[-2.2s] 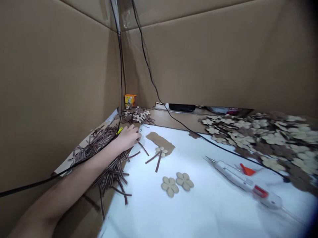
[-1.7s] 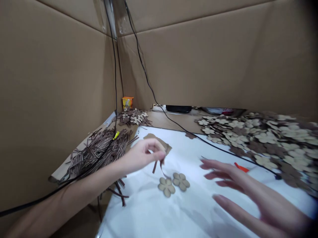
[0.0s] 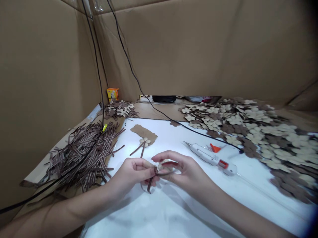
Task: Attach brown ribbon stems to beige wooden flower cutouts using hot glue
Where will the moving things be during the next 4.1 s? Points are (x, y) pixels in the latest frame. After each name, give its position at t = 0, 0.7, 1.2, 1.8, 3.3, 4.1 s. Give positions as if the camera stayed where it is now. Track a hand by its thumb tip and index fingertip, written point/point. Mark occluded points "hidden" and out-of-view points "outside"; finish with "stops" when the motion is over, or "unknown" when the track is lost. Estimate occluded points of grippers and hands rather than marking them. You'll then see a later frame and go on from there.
beige flower cutout: (161, 169) (153, 169) (158, 169) (154, 170) stops
brown ribbon strip: (153, 177) (159, 182) (162, 183) (162, 183) (162, 189) (162, 180)
left hand: (159, 168)/(158, 174) (162, 173)/(161, 180) (165, 176)/(164, 176) (163, 177)/(162, 179) (166, 177)/(158, 193) (160, 174)/(163, 187)
right hand: (156, 170)/(152, 161) (156, 172)/(159, 173) (154, 166)/(158, 171) (155, 171)/(159, 175) (157, 169)/(158, 176) (160, 168)/(161, 173)

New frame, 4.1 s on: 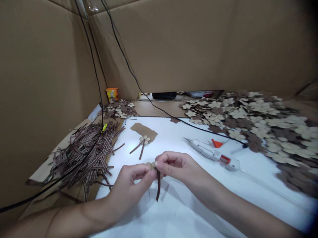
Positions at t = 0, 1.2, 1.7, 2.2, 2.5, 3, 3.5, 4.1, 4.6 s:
beige flower cutout: (151, 167) (153, 167) (153, 171) (153, 168) (154, 171) (152, 172) (150, 175) (147, 176) (150, 176)
brown ribbon strip: (158, 177) (161, 185) (161, 176) (154, 180) (150, 180) (129, 182) (130, 188) (139, 184) (137, 187)
left hand: (157, 170)/(160, 183) (161, 175)/(164, 187) (148, 160)/(151, 168) (156, 169)/(157, 176) (153, 166)/(154, 176) (144, 170)/(136, 179) (142, 182)/(135, 190) (146, 179)/(142, 188) (146, 180)/(142, 189)
right hand: (156, 164)/(158, 170) (158, 166)/(158, 172) (158, 165)/(159, 170) (152, 163)/(155, 168) (150, 160)/(151, 172) (156, 165)/(147, 169) (153, 166)/(154, 169) (151, 174)/(149, 179) (148, 174)/(149, 179)

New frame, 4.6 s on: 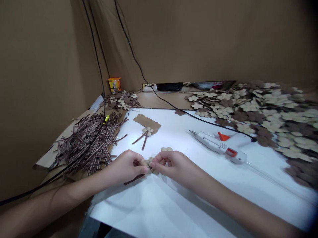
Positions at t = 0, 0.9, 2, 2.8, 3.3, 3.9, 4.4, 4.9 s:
brown ribbon strip: (139, 175) (138, 172) (139, 163) (139, 160) (141, 159) (142, 159) (140, 159) (140, 163)
left hand: (148, 169)/(145, 177) (150, 164)/(143, 171) (148, 161)/(143, 167) (146, 162)/(143, 166) (148, 159)/(143, 164) (148, 159)/(143, 164) (147, 158)/(142, 164) (144, 163)/(140, 167)
right hand: (151, 163)/(152, 169) (156, 163)/(157, 169) (155, 161)/(156, 167) (155, 163)/(156, 165) (155, 161)/(154, 161) (166, 169)/(157, 162) (162, 181)/(150, 167) (165, 180)/(152, 168)

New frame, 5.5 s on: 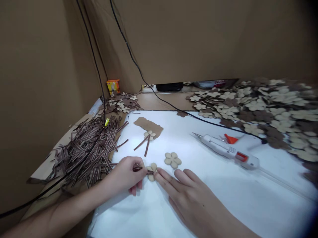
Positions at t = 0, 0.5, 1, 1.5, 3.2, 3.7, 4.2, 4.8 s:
brown ribbon strip: (143, 171) (146, 172) (144, 171) (146, 172) (144, 180) stops
brown ribbon strip: hidden hidden hidden hidden hidden hidden (161, 139) (198, 188)
left hand: (148, 170)/(143, 176) (151, 167)/(144, 173) (150, 170)/(144, 175) (143, 161)/(135, 171) (126, 120)/(121, 125) (131, 144)/(128, 144) (151, 112)/(149, 123) (179, 148)/(169, 150)
right hand: (170, 190)/(155, 173) (174, 185)/(154, 169) (170, 188)/(155, 173) (176, 189)/(156, 171) unknown

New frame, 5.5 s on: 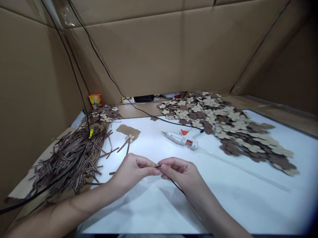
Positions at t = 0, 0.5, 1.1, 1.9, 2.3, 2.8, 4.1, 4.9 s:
brown ribbon strip: (163, 171) (158, 167) (154, 171) (157, 172) (153, 169) (153, 167) (151, 172) (155, 175)
left hand: (161, 171)/(161, 175) (161, 167)/(162, 176) (159, 170)/(156, 178) (159, 172)/(161, 183) (160, 169)/(158, 177) (159, 171)/(156, 180) (155, 166)/(158, 173) (161, 166)/(159, 172)
right hand: (159, 165)/(156, 165) (155, 157)/(155, 164) (155, 156)/(153, 162) (156, 157)/(155, 165) (149, 155)/(148, 157) (149, 155)/(149, 162) (152, 155)/(150, 164) (157, 159)/(156, 167)

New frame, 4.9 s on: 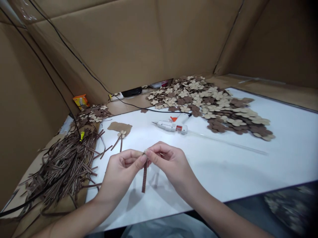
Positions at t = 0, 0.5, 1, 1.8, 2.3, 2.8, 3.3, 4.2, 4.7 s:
beige flower cutout: (147, 157) (162, 159) (161, 160) (160, 156) (158, 155) (158, 156) (158, 157) stops
brown ribbon strip: (145, 165) (149, 159) (153, 157) (157, 158) (154, 169) (155, 165) (155, 167) (154, 161) (156, 160)
left hand: (150, 155)/(149, 161) (155, 148)/(153, 156) (157, 157)/(154, 162) (164, 157)/(160, 163) (164, 157)/(159, 162) (163, 158)/(159, 166) (161, 155)/(157, 168) (159, 160)/(156, 167) (157, 166)/(155, 166)
right hand: (145, 149)/(146, 157) (166, 145)/(160, 146) (170, 161)/(160, 151) (162, 156)/(163, 158) (161, 154)/(162, 159) (162, 153)/(163, 158) (162, 155)/(165, 159) (164, 157)/(166, 160) (161, 155)/(161, 155)

